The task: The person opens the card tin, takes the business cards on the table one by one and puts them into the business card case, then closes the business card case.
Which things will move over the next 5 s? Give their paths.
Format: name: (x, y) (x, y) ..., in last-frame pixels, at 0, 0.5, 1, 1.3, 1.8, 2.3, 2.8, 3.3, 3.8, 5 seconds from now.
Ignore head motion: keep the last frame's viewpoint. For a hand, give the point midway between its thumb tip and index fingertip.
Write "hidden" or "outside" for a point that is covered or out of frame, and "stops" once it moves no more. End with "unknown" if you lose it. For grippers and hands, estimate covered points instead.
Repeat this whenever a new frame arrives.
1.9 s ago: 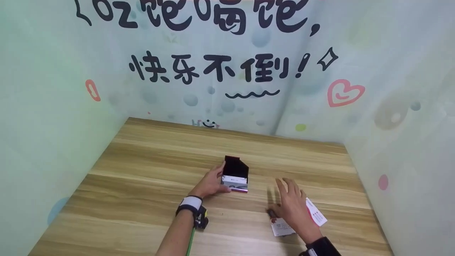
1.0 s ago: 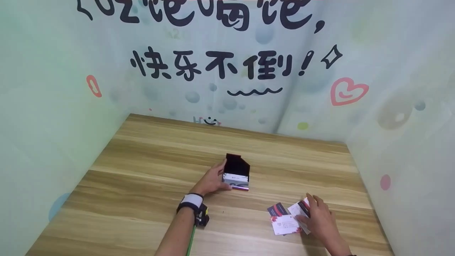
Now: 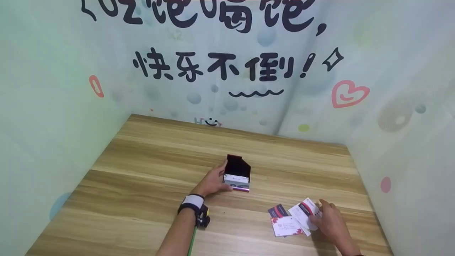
white business card with red and navy stripes: (310, 209) (309, 208) (303, 197) (294, 193) (281, 187) (268, 180) (250, 174) (238, 172) (232, 172) (232, 176)
right hand: (315, 204) (314, 205) (307, 194) (299, 188) (285, 182) (273, 174) (255, 168) (243, 167) (235, 166) (231, 174)

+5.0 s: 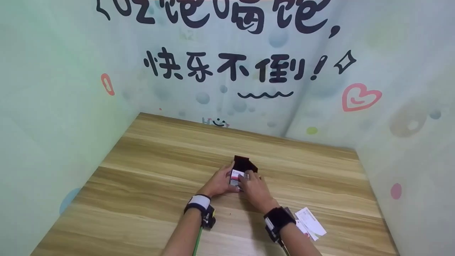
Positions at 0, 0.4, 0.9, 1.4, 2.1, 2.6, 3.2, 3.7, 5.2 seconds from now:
plain white business card: (311, 222) (311, 222) (311, 222) (311, 222) (307, 219) (311, 222) (311, 222) (310, 222) (282, 186)
right hand: (239, 175) (239, 178) (238, 182) (257, 192) (297, 213) (309, 220) (312, 219) (310, 222) (286, 184)

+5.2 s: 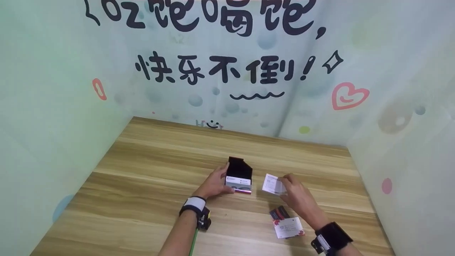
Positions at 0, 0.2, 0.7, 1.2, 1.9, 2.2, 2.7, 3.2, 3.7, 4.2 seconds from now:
plain white business card: (274, 185) (268, 182) (252, 174) (241, 172) (235, 175) (235, 176) (234, 179) (233, 181) (234, 181) (238, 181)
right hand: (280, 182) (272, 178) (257, 170) (246, 166) (240, 169) (241, 170) (239, 175) (237, 180) (235, 179) (249, 183)

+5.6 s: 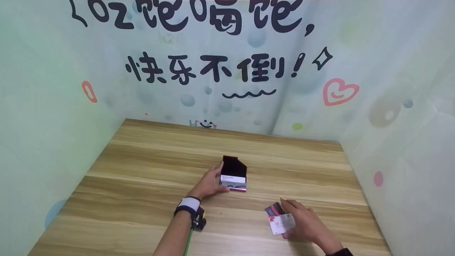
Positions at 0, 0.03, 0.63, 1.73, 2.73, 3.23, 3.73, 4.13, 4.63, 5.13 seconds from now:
white business card with red floral corners: (282, 224) (283, 224) (283, 224) (280, 221) (262, 190) (252, 181) (247, 176) (239, 171) (234, 171) (232, 173)
right hand: (281, 212) (282, 213) (286, 218) (282, 218) (268, 189) (258, 180) (252, 176) (246, 170) (241, 169) (238, 171)

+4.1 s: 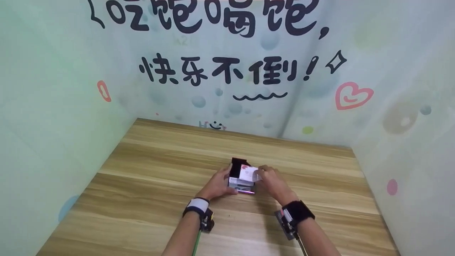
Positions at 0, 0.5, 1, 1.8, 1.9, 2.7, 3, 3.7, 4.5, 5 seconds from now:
white business card with red floral corners: (250, 174) (244, 173) (241, 175) (241, 177) (241, 177) (240, 181) stops
right hand: (255, 173) (250, 172) (247, 174) (247, 176) (247, 176) (245, 180) (245, 181) (252, 192) (270, 210) (282, 219)

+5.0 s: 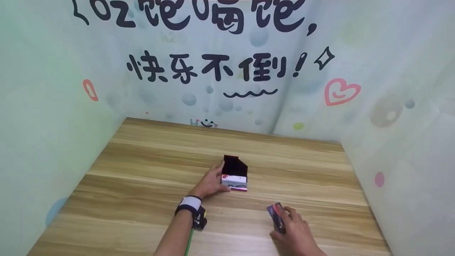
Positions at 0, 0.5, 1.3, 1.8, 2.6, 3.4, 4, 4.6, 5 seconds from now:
dark business card with red stripe: (277, 216) (278, 216) (278, 213) (275, 212) (269, 204) (257, 185) (244, 178) (233, 174) (232, 174)
right hand: (273, 215) (279, 213) (282, 209) (280, 212) (275, 201) (264, 180) (251, 171) (239, 169) (237, 168)

